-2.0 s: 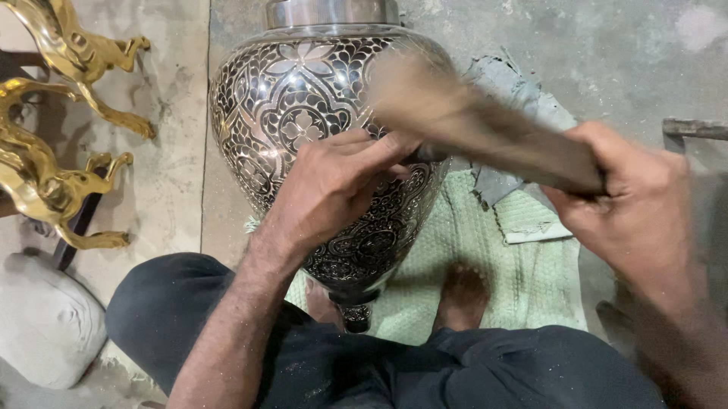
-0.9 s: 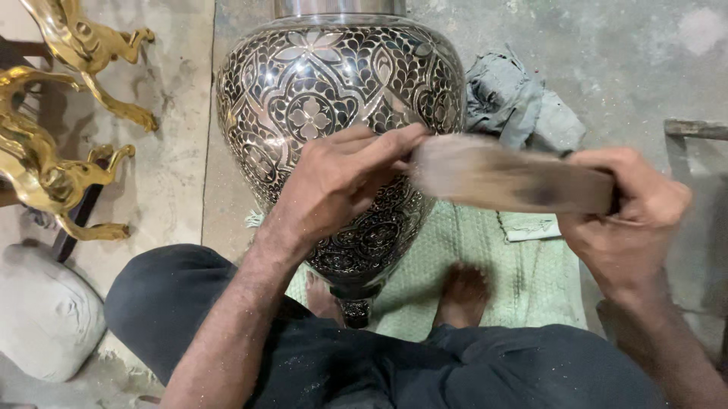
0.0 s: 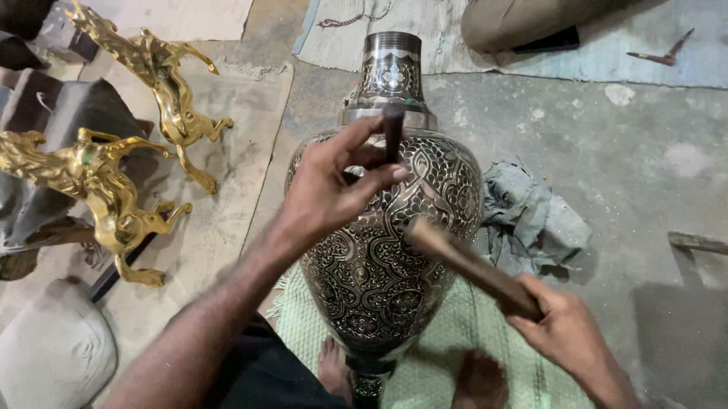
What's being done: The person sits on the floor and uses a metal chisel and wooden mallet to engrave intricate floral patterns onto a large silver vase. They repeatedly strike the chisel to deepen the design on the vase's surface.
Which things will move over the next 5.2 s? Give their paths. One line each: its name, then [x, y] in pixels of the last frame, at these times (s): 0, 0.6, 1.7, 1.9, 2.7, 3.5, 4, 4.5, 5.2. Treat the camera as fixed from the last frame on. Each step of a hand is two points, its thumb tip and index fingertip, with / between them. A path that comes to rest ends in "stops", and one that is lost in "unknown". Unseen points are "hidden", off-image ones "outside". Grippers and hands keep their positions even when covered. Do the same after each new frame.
dark metal chisel: [392, 134] [492, 245] [479, 261] [478, 262] [472, 267] [472, 265] [476, 265] [478, 267] [485, 263]
wooden stick mallet: [475, 268] [519, 275] [630, 332] [629, 336] [625, 363] [544, 293] [537, 272] [623, 353] [605, 319]
left hand: [391, 173]/[391, 130] [452, 242]/[483, 240] [449, 258]/[490, 252] [447, 261]/[488, 253] [442, 264]/[477, 262] [442, 260]/[477, 267] [456, 250]/[492, 262] [453, 263]/[477, 258] [448, 263]/[497, 259]
right hand: [504, 316]/[504, 293] [492, 322]/[502, 311] [512, 308]/[532, 312] [507, 307]/[525, 315] [500, 309]/[521, 320] [509, 304]/[518, 314] [490, 304]/[506, 311] [510, 306]/[528, 314] [498, 313]/[524, 311]

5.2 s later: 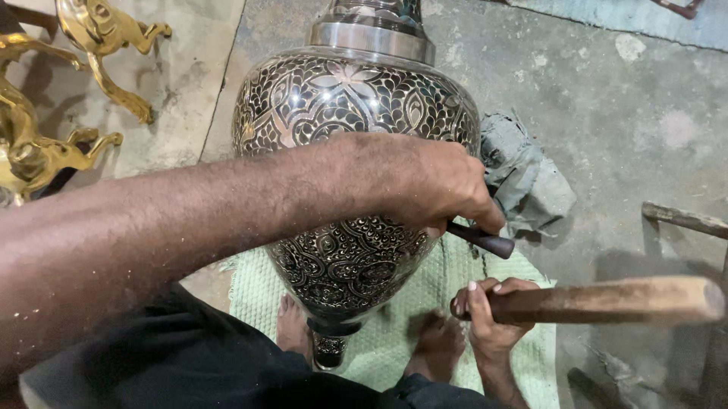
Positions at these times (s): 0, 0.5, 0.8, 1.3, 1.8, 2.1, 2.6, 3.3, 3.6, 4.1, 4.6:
dark metal chisel: [479, 237] [481, 236] [481, 236] [480, 241] [481, 240] [480, 243] [480, 240] [478, 244] [473, 238] [381, 168] [353, 199]
wooden stick mallet: [591, 303] [482, 252] [596, 290] [603, 330] [533, 272] [603, 320] [539, 277] [606, 322] [522, 265] [529, 205] [500, 180]
left hand: [438, 234]/[493, 234] [457, 233]/[503, 231] [444, 233]/[494, 224] [446, 237]/[489, 231] [448, 234]/[489, 231] [445, 238]/[490, 235] [448, 234]/[484, 237] [442, 241]/[485, 243] [444, 237]/[483, 236] [369, 189]/[385, 146] [361, 201]/[362, 173]
right hand: [478, 287]/[506, 286] [463, 285]/[478, 266] [492, 285]/[514, 286] [493, 295]/[522, 302] [476, 283]/[485, 293] [483, 290]/[506, 299] [480, 286]/[492, 294] [491, 293]/[511, 302] [486, 289]/[500, 287] [521, 273]/[545, 232] [564, 251]/[571, 190]

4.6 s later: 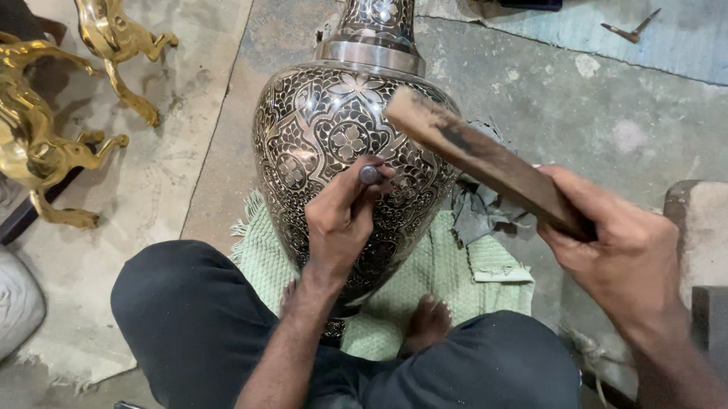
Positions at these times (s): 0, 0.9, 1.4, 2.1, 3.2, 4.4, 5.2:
dark metal chisel: [369, 177] [393, 144] [406, 159] [411, 161] hidden [413, 161] [431, 174]
wooden stick mallet: [491, 161] [486, 167] [472, 157] [495, 148] [478, 178] [484, 164] [506, 168]
left hand: [375, 180]/[378, 155] [389, 163]/[399, 134] [395, 173]/[402, 144] [392, 171]/[404, 145] [387, 176]/[413, 167] [409, 175]/[418, 152] [399, 179]/[430, 158]
right hand: [543, 219]/[547, 167] [529, 228]/[536, 195] [534, 192]/[537, 189] [535, 194]/[542, 184] [555, 199]/[544, 192] [529, 206]/[539, 199] [524, 222]/[538, 206]

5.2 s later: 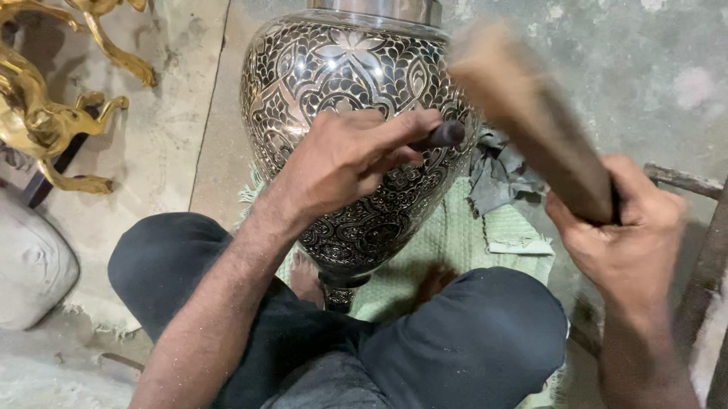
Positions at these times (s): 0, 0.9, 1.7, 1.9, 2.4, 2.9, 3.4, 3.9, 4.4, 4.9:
dark metal chisel: [439, 136] [430, 150] [443, 134] [441, 140] [453, 145] [444, 148] [450, 151] [450, 158] [443, 165] [459, 149]
wooden stick mallet: [535, 123] [507, 154] [553, 115] [521, 138] [501, 144] [510, 150] [642, 143] [527, 144] [501, 172] [550, 150]
left hand: [402, 145]/[436, 118] [410, 152]/[439, 137] [416, 154]/[443, 121] [422, 154]/[437, 131] [410, 155]/[458, 127] [408, 150]/[449, 133] [406, 147]/[448, 135] [413, 148]/[459, 145] [416, 163]/[462, 147] [423, 163]/[460, 136]
right hand: [555, 188]/[573, 168] [557, 191]/[558, 182] [550, 180]/[564, 173] [562, 182]/[569, 178] [521, 213]/[527, 189] [528, 207]/[537, 194] [524, 203]/[538, 208] [534, 201]/[542, 189] [529, 209]/[532, 194] [515, 217]/[524, 205]

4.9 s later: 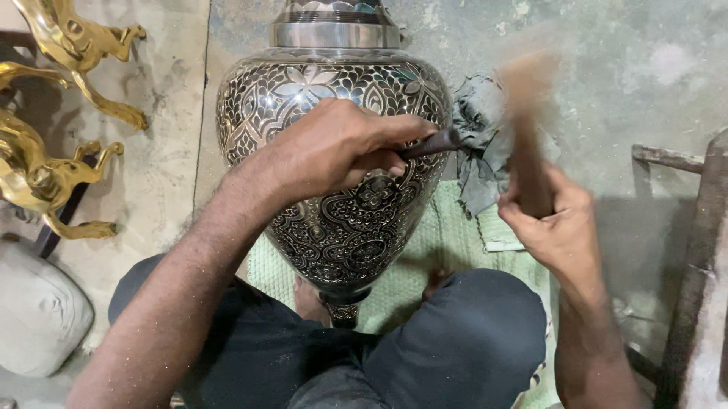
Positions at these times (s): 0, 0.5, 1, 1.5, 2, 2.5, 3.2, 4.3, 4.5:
dark metal chisel: [430, 144] [432, 153] [434, 155] [429, 163] [424, 169] [428, 171] [439, 167] [446, 160] [447, 159]
wooden stick mallet: [528, 134] [464, 158] [553, 165] [566, 163] [483, 179] [602, 185] [492, 170] [471, 190] [464, 189]
left hand: [397, 163]/[429, 132] [403, 160]/[428, 149] [396, 162]/[435, 139] [386, 163]/[438, 144] [394, 166]/[429, 160] [396, 178]/[430, 159] [403, 166]/[448, 152] [417, 163]/[450, 149] [418, 159]/[453, 144]
right hand: [500, 205]/[508, 193] [473, 223]/[489, 205] [491, 219]/[503, 217] [497, 213]/[512, 215] [493, 224]/[493, 207] [510, 210]/[526, 219] [485, 221]/[489, 199] [456, 248]/[461, 227] [462, 245]/[464, 229]

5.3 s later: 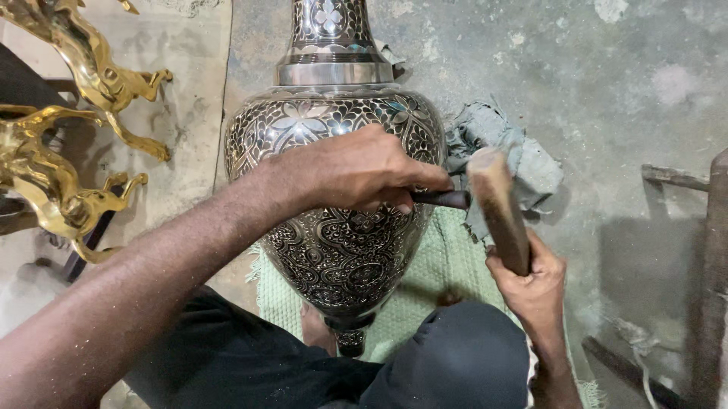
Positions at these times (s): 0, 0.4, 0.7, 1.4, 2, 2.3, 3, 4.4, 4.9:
dark metal chisel: [440, 198] [437, 202] [438, 207] [443, 201] [442, 208] [461, 167] [443, 210] [443, 219] [443, 222]
wooden stick mallet: [500, 210] [503, 210] [603, 229] [493, 205] [542, 229] [489, 207] [462, 215] [492, 230] [564, 247]
left hand: [417, 203]/[445, 185] [413, 206]/[444, 191] [412, 214]/[448, 196] [418, 210]/[450, 193] [417, 209]/[453, 197] [437, 186]/[460, 156] [420, 207]/[448, 202] [416, 220]/[445, 213] [420, 218]/[449, 216]
right hand: [490, 258]/[495, 242] [488, 249]/[497, 237] [489, 245]/[506, 246] [490, 245]/[496, 231] [484, 246]/[492, 250] [447, 268]/[470, 243] [449, 262]/[456, 257] [468, 247]/[477, 247] [475, 250]/[491, 257]

